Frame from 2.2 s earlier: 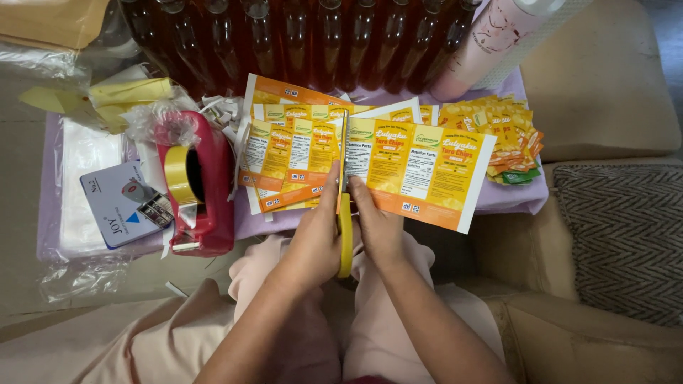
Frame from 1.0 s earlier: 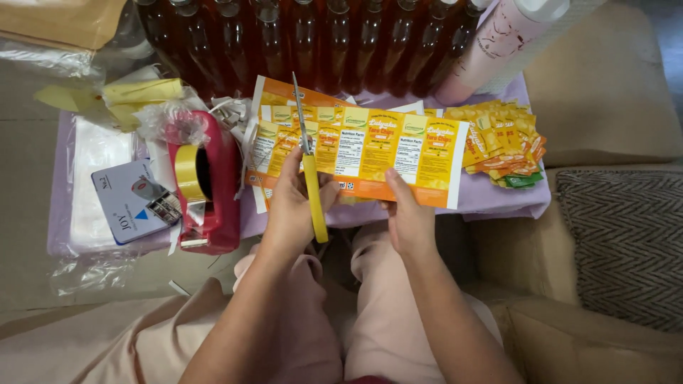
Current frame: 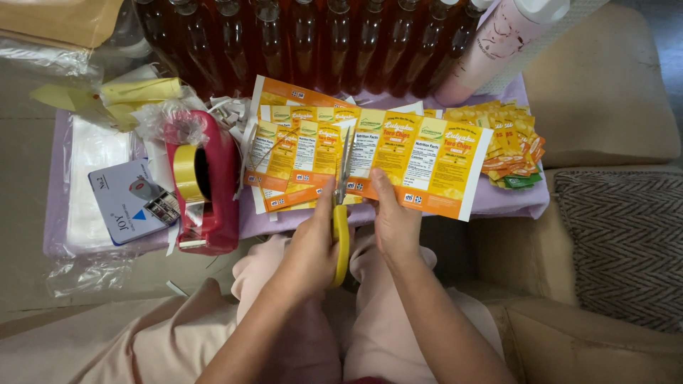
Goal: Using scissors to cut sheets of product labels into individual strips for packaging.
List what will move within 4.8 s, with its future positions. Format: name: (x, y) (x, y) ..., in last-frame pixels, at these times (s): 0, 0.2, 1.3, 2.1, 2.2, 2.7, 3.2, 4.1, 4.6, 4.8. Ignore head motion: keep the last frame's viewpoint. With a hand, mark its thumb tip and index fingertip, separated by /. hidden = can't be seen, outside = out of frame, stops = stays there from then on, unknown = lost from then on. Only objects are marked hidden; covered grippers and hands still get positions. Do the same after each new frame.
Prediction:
yellow-handled scissors: (340, 210) (340, 209) (300, 172) (357, 229) (356, 229) (355, 228) (355, 228) (355, 220) stops
yellow-orange label piece: (416, 163) (417, 164) (385, 164) (389, 149) (389, 150) (388, 152) (386, 150) (376, 155) (376, 155) (370, 162)
left hand: (348, 236)/(328, 183) (347, 236)/(328, 183) (327, 193)/(296, 148) (358, 258)/(347, 193) (357, 258)/(348, 195) (360, 252)/(348, 198) (362, 251)/(352, 201) (366, 244)/(356, 207) (364, 243)/(355, 210) (368, 239)/(362, 212)
right hand: (372, 168)/(390, 155) (371, 167)/(389, 154) (387, 173)/(395, 166) (383, 166)/(403, 149) (384, 166)/(407, 146) (383, 168)/(404, 148) (382, 164)/(407, 145) (372, 177)/(396, 150) (374, 178)/(397, 150) (369, 182)/(390, 157)

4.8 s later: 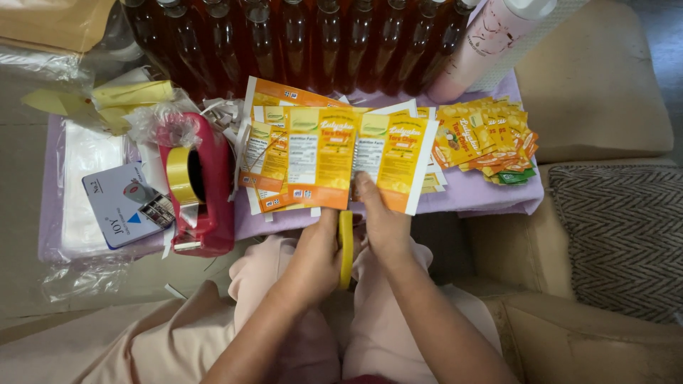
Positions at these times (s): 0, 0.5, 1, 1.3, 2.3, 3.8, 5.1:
yellow-handled scissors: (346, 217) (345, 211) (342, 202) (333, 190) (348, 219) (347, 220) (343, 207)
yellow-orange label piece: (363, 160) (367, 165) (378, 166) (367, 161) (408, 142) (407, 143) (385, 157)
left hand: (361, 236)/(356, 210) (358, 233)/(353, 222) (357, 217)/(350, 215) (345, 214)/(343, 210) (351, 244)/(341, 187) (350, 245)/(342, 192) (356, 235)/(336, 179)
right hand: (362, 180)/(383, 155) (356, 182)/(374, 155) (350, 184)/(369, 159) (337, 176)/(359, 154) (372, 157)/(386, 141) (371, 151)/(394, 137) (351, 175)/(379, 146)

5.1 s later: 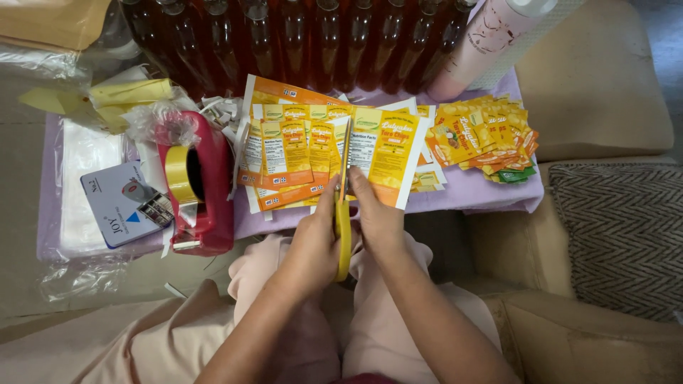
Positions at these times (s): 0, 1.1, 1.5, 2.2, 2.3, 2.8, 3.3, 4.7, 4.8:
yellow-handled scissors: (343, 206) (338, 198) (314, 184) (288, 163) (288, 163) (321, 189) (336, 212) (343, 212) (343, 212)
yellow-orange label piece: (384, 156) (375, 161) (373, 160) (353, 180) (354, 175) (369, 138) (394, 130) stops
thin white paper strip: hidden hidden hidden hidden hidden (337, 138) (364, 124) stops
left hand: (355, 234)/(336, 177) (356, 224)/(337, 173) (342, 208)/(336, 185) (314, 180)/(286, 140) (315, 183)/(289, 145) (345, 211)/(323, 175) (347, 235)/(323, 185) (349, 235)/(330, 187) (348, 237)/(331, 187)
right hand: (351, 174)/(378, 144) (341, 173)/(358, 155) (345, 173)/(370, 149) (372, 197)/(371, 164) (374, 189)/(380, 153) (362, 153)/(366, 151) (371, 147)/(386, 140) (367, 147)/(386, 136) (366, 147)/(386, 135)

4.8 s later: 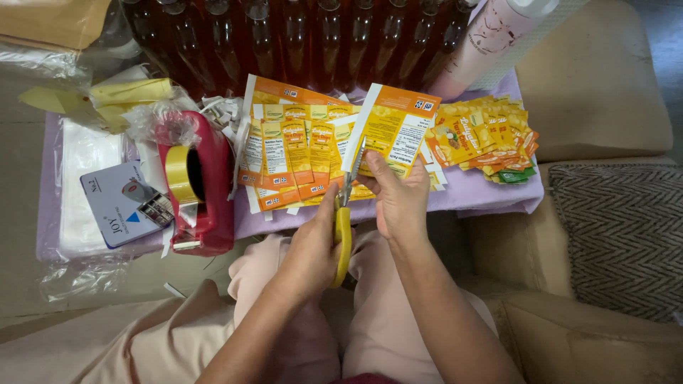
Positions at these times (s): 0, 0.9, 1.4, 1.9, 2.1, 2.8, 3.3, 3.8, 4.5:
yellow-handled scissors: (343, 212) (343, 212) (342, 207) (341, 207) (338, 203) (338, 205) (335, 195) (309, 176) (315, 170)
yellow-orange label piece: (393, 132) (389, 133) (380, 141) (377, 142) (372, 152) (371, 152) (366, 155) (363, 157) (376, 178)
thin white paper strip: (362, 127) (356, 129) (347, 140) (345, 141) (338, 152) (337, 153) (327, 160) (250, 159) (250, 159)
left hand: (348, 237)/(331, 188) (351, 234)/(338, 188) (352, 226)/(332, 185) (351, 227)/(336, 191) (353, 222)/(330, 176) (352, 222)/(332, 176) (347, 217)/(337, 189) (334, 203)/(317, 168) (344, 193)/(317, 157)
right hand: (366, 147)/(386, 135) (361, 150)/(379, 138) (354, 157)/(373, 142) (354, 162)/(371, 145) (345, 170)/(361, 153) (345, 172)/(360, 153) (338, 176)/(353, 160) (355, 180)/(367, 156) (374, 159)/(388, 134)

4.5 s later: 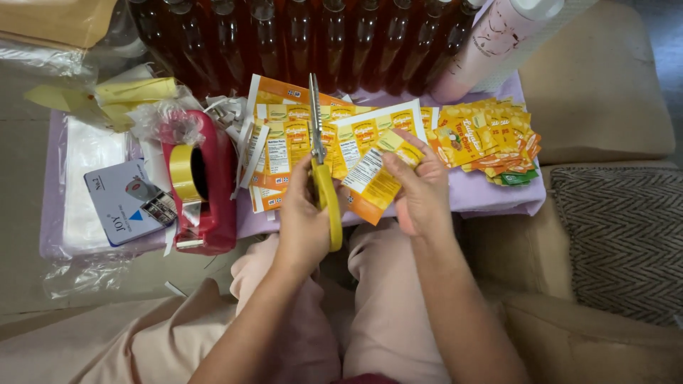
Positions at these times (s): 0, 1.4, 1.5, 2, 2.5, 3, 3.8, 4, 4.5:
yellow-handled scissors: (320, 167) (345, 215) (344, 215) (345, 215) (347, 216) (348, 216) (348, 208) (347, 208) (342, 199)
yellow-orange label piece: (381, 176) (400, 170) (400, 170) (400, 170) (400, 171) (399, 170) (390, 178) (390, 178) (380, 175)
left hand: (349, 191)/(322, 155) (338, 246)/(335, 191) (338, 244)/(334, 192) (336, 247)/(336, 193) (337, 247)/(337, 195) (338, 248)/(340, 194) (349, 236)/(339, 188) (349, 236)/(341, 182) (351, 225)/(340, 184)
right hand: (379, 157)/(393, 132) (382, 145)/(400, 126) (380, 142)/(400, 124) (379, 143)/(399, 129) (380, 143)/(400, 130) (379, 145)/(400, 130) (371, 159)/(390, 142) (369, 156)/(387, 139) (362, 158)/(380, 140)

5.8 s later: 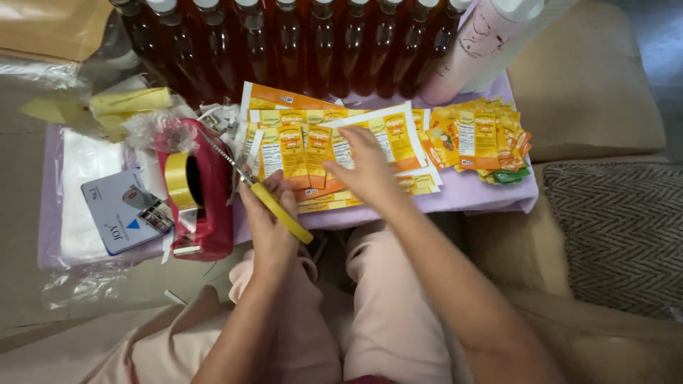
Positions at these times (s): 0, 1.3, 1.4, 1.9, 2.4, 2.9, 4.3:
small bunch of yellow-orange labels: (296, 156) (259, 152) (259, 152) (257, 126) (378, 110) (482, 138) (478, 139)
long white-bordered label sheet: (339, 154) (339, 154) (339, 154) (339, 154) (339, 154) (339, 154) (360, 117)
left hand: (288, 192)/(246, 172) (278, 188)/(232, 169) (276, 188)/(231, 171) (275, 189)/(233, 173) (278, 192)/(237, 174) (283, 190)/(236, 173) (278, 192)/(231, 177)
right hand: (324, 161)/(337, 128) (259, 161)/(271, 128) (261, 160)/(269, 128) (289, 117)/(286, 98) (392, 104)/(406, 85) (495, 131)/(523, 97) (354, 190)/(366, 155)

